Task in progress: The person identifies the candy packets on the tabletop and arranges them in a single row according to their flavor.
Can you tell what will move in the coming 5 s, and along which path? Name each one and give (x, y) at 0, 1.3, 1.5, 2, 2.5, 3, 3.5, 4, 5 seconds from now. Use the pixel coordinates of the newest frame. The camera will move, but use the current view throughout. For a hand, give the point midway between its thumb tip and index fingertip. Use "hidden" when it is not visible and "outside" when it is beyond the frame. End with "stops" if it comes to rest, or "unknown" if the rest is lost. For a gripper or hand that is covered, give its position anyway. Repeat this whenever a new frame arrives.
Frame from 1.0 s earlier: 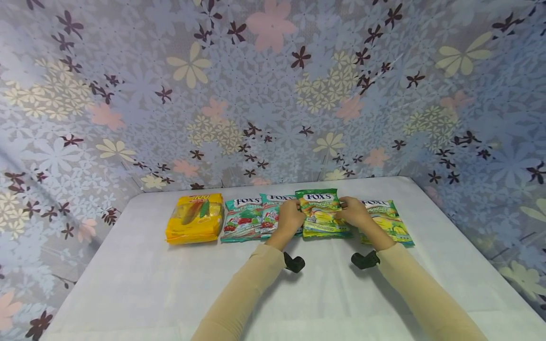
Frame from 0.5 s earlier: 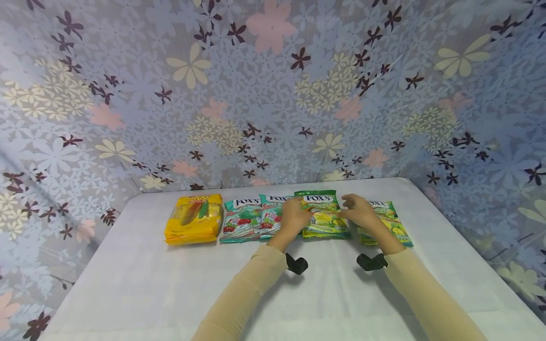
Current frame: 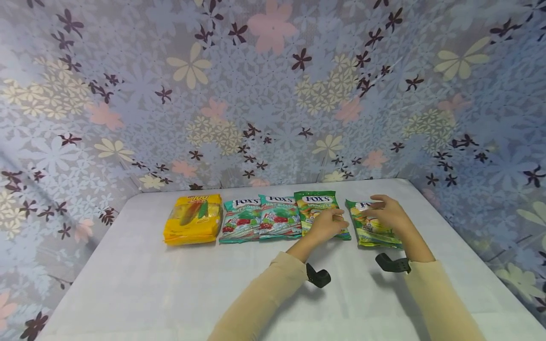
green and yellow Fox's Spring Tea candy packet: (375, 224) (367, 225) (357, 225) (328, 219) (307, 215) (301, 212) stops
left hand: (352, 216) (348, 219) (339, 216) (314, 211) (293, 207) (287, 203) stops
right hand: (372, 202) (388, 214) (379, 211) (351, 207) (332, 203) (327, 202) stops

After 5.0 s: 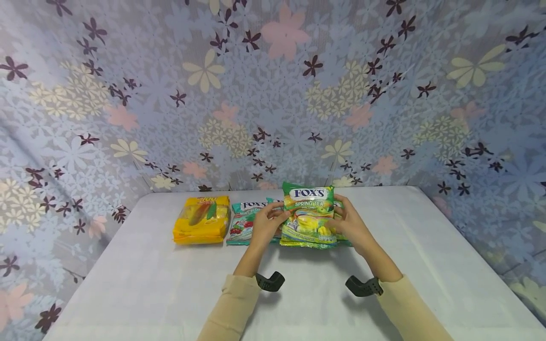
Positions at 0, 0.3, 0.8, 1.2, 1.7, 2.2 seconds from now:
green and yellow Fox's Spring Tea candy packet: (308, 216) (309, 217) (333, 221) (356, 219) (369, 216) (374, 216)
left hand: (294, 207) (296, 209) (320, 218) (342, 217) (353, 212) (355, 208)
right hand: (334, 206) (335, 208) (357, 211) (381, 210) (389, 207) (392, 206)

